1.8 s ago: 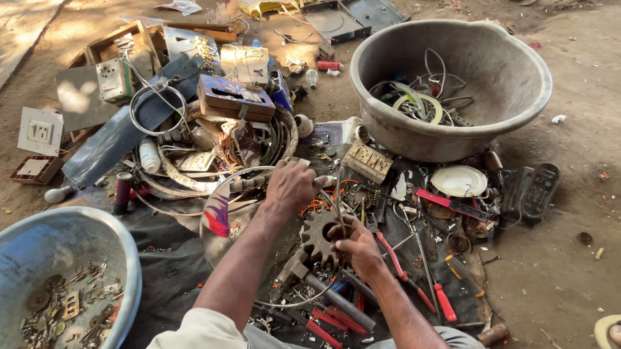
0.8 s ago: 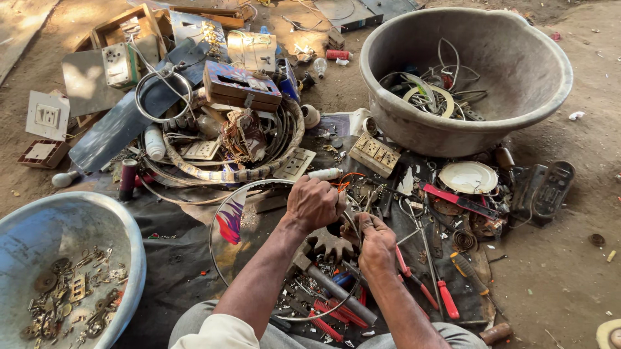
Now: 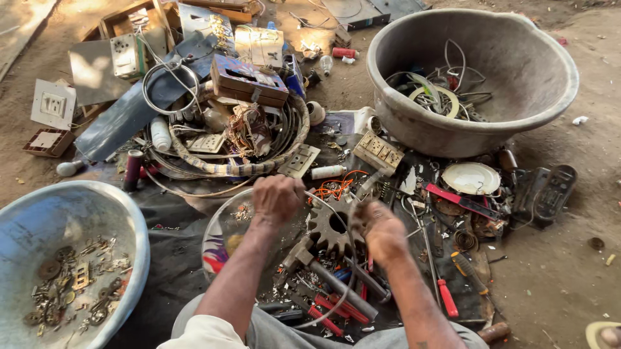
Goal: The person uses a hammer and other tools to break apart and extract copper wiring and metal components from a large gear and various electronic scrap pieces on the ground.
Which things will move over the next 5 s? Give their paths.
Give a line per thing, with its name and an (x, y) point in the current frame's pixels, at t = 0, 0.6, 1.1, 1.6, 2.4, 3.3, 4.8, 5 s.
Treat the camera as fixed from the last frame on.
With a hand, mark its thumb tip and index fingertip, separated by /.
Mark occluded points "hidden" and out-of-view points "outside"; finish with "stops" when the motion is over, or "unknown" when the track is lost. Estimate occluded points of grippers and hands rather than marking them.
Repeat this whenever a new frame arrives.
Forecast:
thin metal wire hoop: (279, 254) (288, 263) (283, 259) (287, 260) (270, 254) (290, 265) (280, 255) (285, 262)
grey plastic edging strip: (367, 186) (398, 196) (413, 201) (417, 199) (408, 200) (444, 208) (420, 219) (395, 222)
pink and purple fabric scrap: (215, 255) (225, 258) (219, 264) (226, 276) (209, 275) (225, 282) hidden (290, 309)
left hand: (295, 177)/(287, 197) (348, 198)/(328, 217) (312, 180)/(300, 202) (361, 209)/(347, 213) (318, 175)/(307, 198) (347, 191)/(332, 213) (343, 186)/(328, 208) (310, 170)/(302, 191)
right hand: (374, 204)/(363, 204) (375, 212)/(367, 214) (394, 206)/(383, 201) (370, 216)/(368, 215) (373, 210)/(368, 211) (386, 208)/(377, 209) (405, 209)/(392, 212) (418, 213)/(406, 212)

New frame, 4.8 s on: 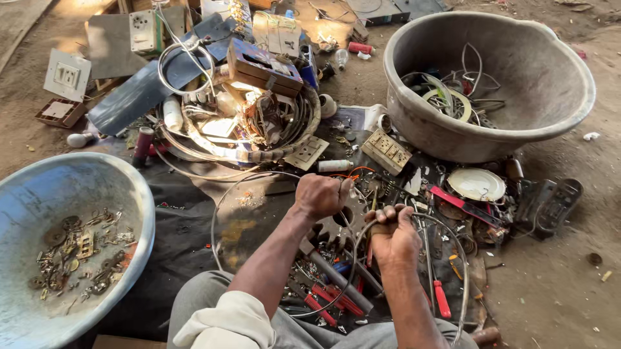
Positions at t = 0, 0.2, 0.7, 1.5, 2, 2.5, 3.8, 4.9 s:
thin metal wire hoop: (285, 244) (289, 252) (289, 253) (263, 247) (263, 247) (263, 247) (253, 242) (253, 247)
grey plastic edging strip: (427, 219) (401, 221) (398, 213) (355, 237) (398, 195) (368, 216) hidden hidden
left hand: (353, 181)/(336, 202) (321, 163)/(310, 183) (326, 168)/(314, 188) (306, 179)/(301, 164) (362, 189)/(347, 217) (299, 188)/(304, 195) (290, 187)/(283, 180) (300, 189)/(292, 187)
right hand: (412, 208)/(399, 210) (425, 213)/(413, 211) (415, 201)/(401, 204) (361, 243)/(352, 240) (427, 216)/(415, 218) (388, 205)/(377, 211) (339, 311)/(349, 311) (406, 236)/(412, 244)

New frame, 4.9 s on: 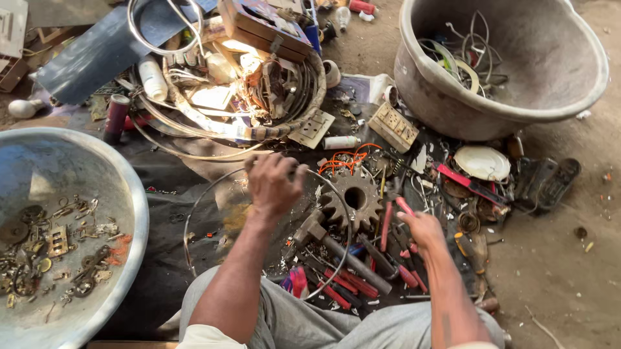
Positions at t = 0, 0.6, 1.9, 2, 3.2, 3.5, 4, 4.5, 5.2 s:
thin metal wire hoop: (268, 236) (265, 234) (258, 236) stops
red-handled cutting pliers: (396, 208) (413, 209) (360, 219) (358, 220) (356, 218) (362, 219) stops
right hand: (401, 214)/(405, 222) (415, 241)/(414, 218) (372, 248)/(365, 212) (374, 249)/(367, 211) (372, 237)/(366, 226) (380, 242)/(365, 232) (384, 238)/(376, 216) (375, 243)/(370, 240) (378, 233)/(375, 232)

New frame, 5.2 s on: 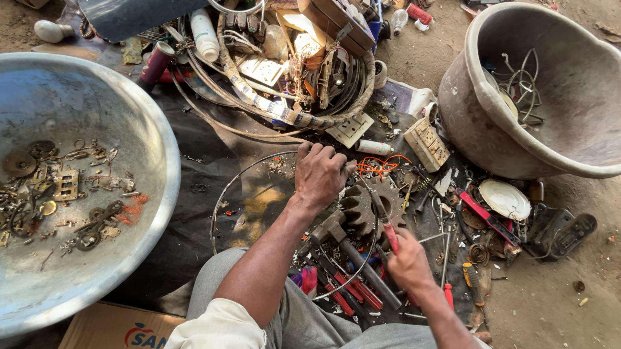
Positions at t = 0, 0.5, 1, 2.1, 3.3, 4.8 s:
red-handled cutting pliers: (389, 231) (392, 229) (393, 230) (400, 228) (387, 236) (412, 247)
left hand: (355, 164)/(342, 165) (355, 165)/(340, 167) (356, 166)/(341, 168) (357, 165)/(342, 167) (358, 170)/(348, 168) (370, 185)/(358, 181)
right hand: (394, 246)/(389, 244) (401, 248)/(400, 233) (402, 254)/(397, 253) (408, 258)/(392, 239) (387, 269)/(380, 263) (425, 288)/(418, 282)

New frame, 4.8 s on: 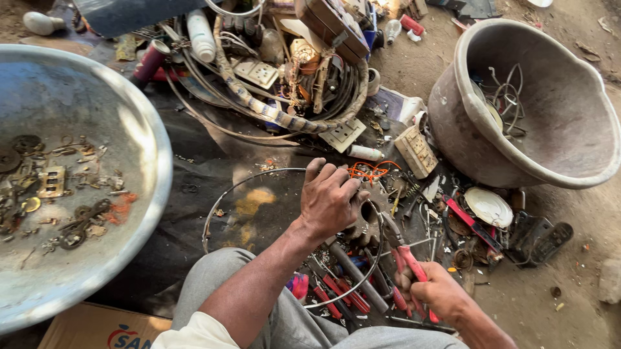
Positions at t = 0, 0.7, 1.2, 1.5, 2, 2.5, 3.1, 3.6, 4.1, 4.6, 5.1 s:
red-handled cutting pliers: (405, 254) (393, 267) (407, 260) (417, 274) (417, 274) (417, 274) (411, 270) (444, 262) (399, 246) (392, 244) (396, 242)
left hand: (367, 192)/(355, 188) (367, 198)/(358, 193) (362, 190)/(351, 184) (363, 192)/(352, 188) (364, 193)/(349, 190) (362, 191)/(350, 189) (348, 178)/(337, 173) (353, 184)/(343, 178) (354, 183)/(345, 174) stops
right hand: (416, 295)/(409, 289) (390, 308)/(390, 297) (404, 269)/(409, 269) (384, 214)/(368, 216) (380, 206)/(370, 210) (377, 203)/(368, 207) (405, 274)/(412, 286) (439, 288)/(436, 283) (401, 274)/(392, 245) (395, 271)/(390, 263) (402, 262)/(398, 259)

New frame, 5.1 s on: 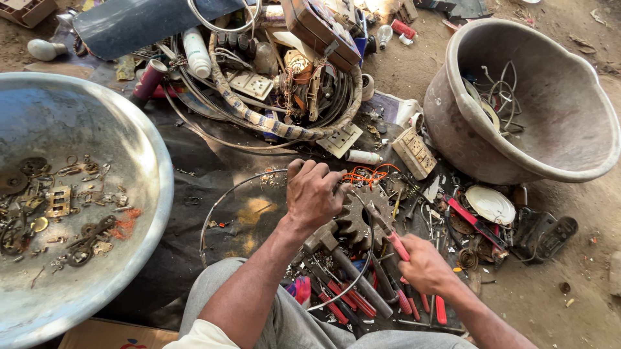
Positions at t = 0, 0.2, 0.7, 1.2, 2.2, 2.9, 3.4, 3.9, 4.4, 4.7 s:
thin metal wire hoop: (287, 240) (287, 240) (285, 240) (288, 242) (307, 239) (334, 247) (327, 247) (322, 242) (319, 242) (306, 234)
red-handled cutting pliers: (397, 242) (390, 247) (382, 251) (400, 260) hidden (442, 323) stops
left hand: (349, 187)/(341, 176) (351, 186)/(342, 175) (349, 186)/(341, 174) (353, 191)/(343, 181) (370, 148)/(348, 165) (417, 183)/(393, 201) (415, 193)/(390, 214) (420, 219)/(393, 227) (404, 199)/(381, 217) (403, 193)/(377, 207)
right hand: (404, 262)/(401, 259) (395, 274)/(394, 271) (378, 280)/(378, 265) (395, 285)/(382, 265) (404, 229)/(390, 222) (431, 231)/(411, 227) (443, 242)/(426, 225) (393, 269)/(413, 268) (425, 291)/(432, 292) (447, 271)/(472, 245)

